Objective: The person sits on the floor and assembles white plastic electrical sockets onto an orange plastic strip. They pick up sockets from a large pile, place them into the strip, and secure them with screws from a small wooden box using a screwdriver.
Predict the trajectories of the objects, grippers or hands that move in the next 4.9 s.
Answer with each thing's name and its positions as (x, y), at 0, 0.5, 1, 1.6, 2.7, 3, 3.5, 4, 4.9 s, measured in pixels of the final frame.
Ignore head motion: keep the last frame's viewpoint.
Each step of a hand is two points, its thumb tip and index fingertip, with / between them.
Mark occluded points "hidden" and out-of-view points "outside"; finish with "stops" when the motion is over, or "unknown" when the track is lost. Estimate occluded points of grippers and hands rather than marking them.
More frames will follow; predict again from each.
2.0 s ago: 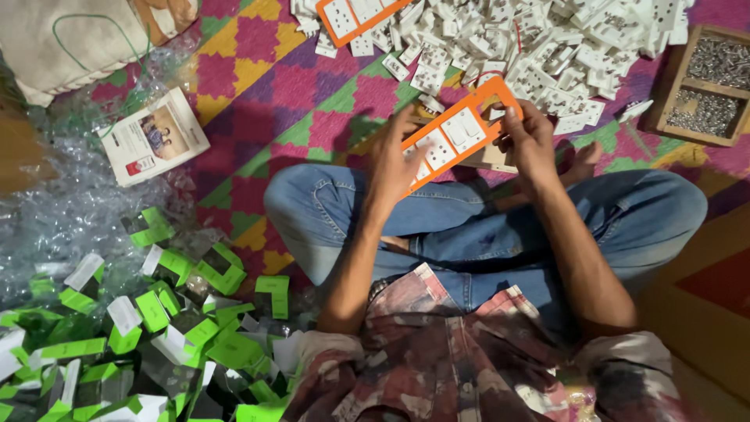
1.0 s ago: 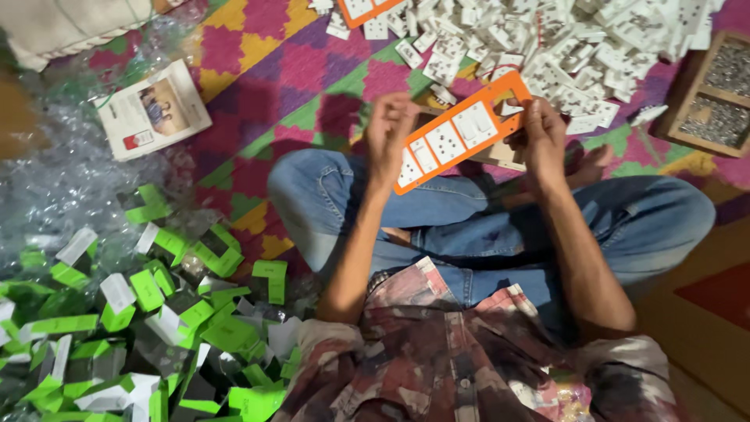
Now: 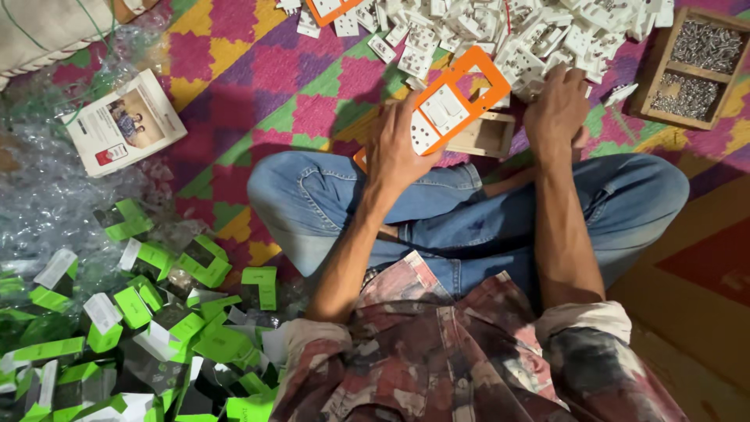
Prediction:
orange plastic strip with sockets: (434, 115) (432, 119) (429, 123) (431, 123) (430, 121) (429, 122) (429, 123) (428, 107) (417, 113)
white plastic socket: hidden (557, 73) (469, 90) (474, 93) (474, 89) (475, 90) (475, 94) (476, 76) (468, 79)
left hand: (440, 137)/(417, 88) (438, 144)/(419, 91) (437, 148)/(417, 93) (434, 150)/(418, 95) (433, 149)/(417, 93) (433, 149)/(422, 93) (442, 149)/(461, 97) (436, 132)/(457, 84) (432, 134)/(452, 82)
right hand: (548, 99)/(552, 80) (555, 62)/(551, 47) (459, 111)/(487, 62) (469, 108)/(488, 83) (467, 109)/(495, 85) (467, 107)/(500, 86) (466, 110)/(498, 88) outside (696, 33)/(695, 34)

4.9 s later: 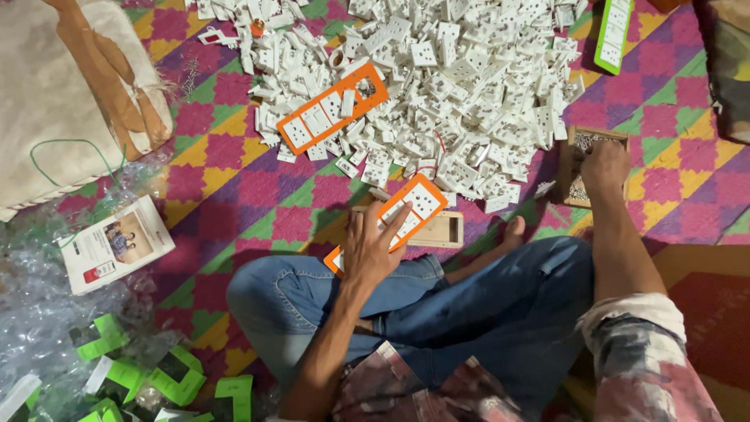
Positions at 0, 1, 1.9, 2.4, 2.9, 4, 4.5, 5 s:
orange plastic strip with sockets: (387, 227) (391, 229) (392, 237) stops
white plastic socket: (422, 200) (426, 205) (428, 212) stops
left hand: (401, 243)/(410, 204) (407, 246)/(413, 210) (411, 256)/(418, 215) stops
right hand: (590, 153)/(590, 154) (481, 177)/(483, 167) (439, 212)/(435, 204) (432, 208)/(430, 202) (431, 208)/(429, 203) (429, 209)/(429, 202) (434, 209)/(448, 200) (434, 206)/(450, 199)

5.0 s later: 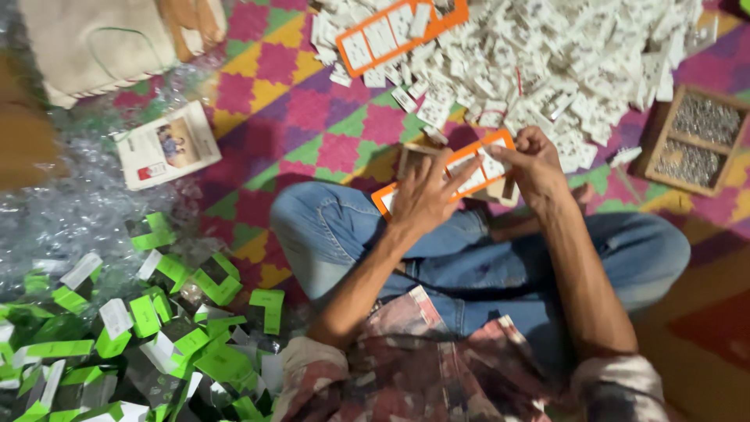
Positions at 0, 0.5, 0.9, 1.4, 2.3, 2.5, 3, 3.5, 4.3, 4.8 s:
orange plastic strip with sockets: (445, 176) (444, 175) (442, 178) (445, 168) (414, 167) (395, 168) (407, 173) (411, 173) stops
white plastic socket: (495, 158) (494, 160) (495, 159) (490, 147) (414, 120) (388, 115) (402, 114) (409, 114) stops
left hand: (460, 202)/(481, 159) (460, 205)/(481, 159) (460, 195)/(480, 156) (459, 190)/(479, 146) (426, 164)/(409, 126) (383, 151)/(403, 134) (395, 156)/(418, 141) (404, 156)/(421, 140) stops
right hand: (498, 150)/(519, 145) (499, 150)/(517, 147) (496, 151)/(508, 143) (514, 136)/(497, 135) (704, 118)/(677, 121) (712, 138)/(717, 141) (667, 160)/(694, 165) (667, 170)/(697, 165) (679, 170)/(703, 167) (684, 167)/(712, 161)

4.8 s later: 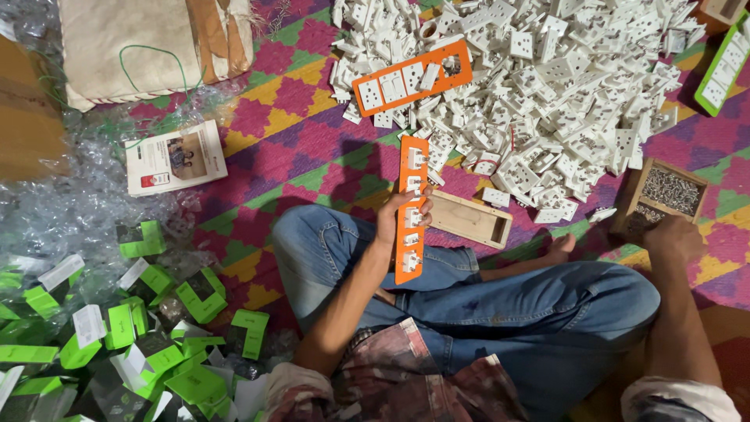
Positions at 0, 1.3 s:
right hand: (648, 230)/(671, 226) (631, 231)/(663, 227)

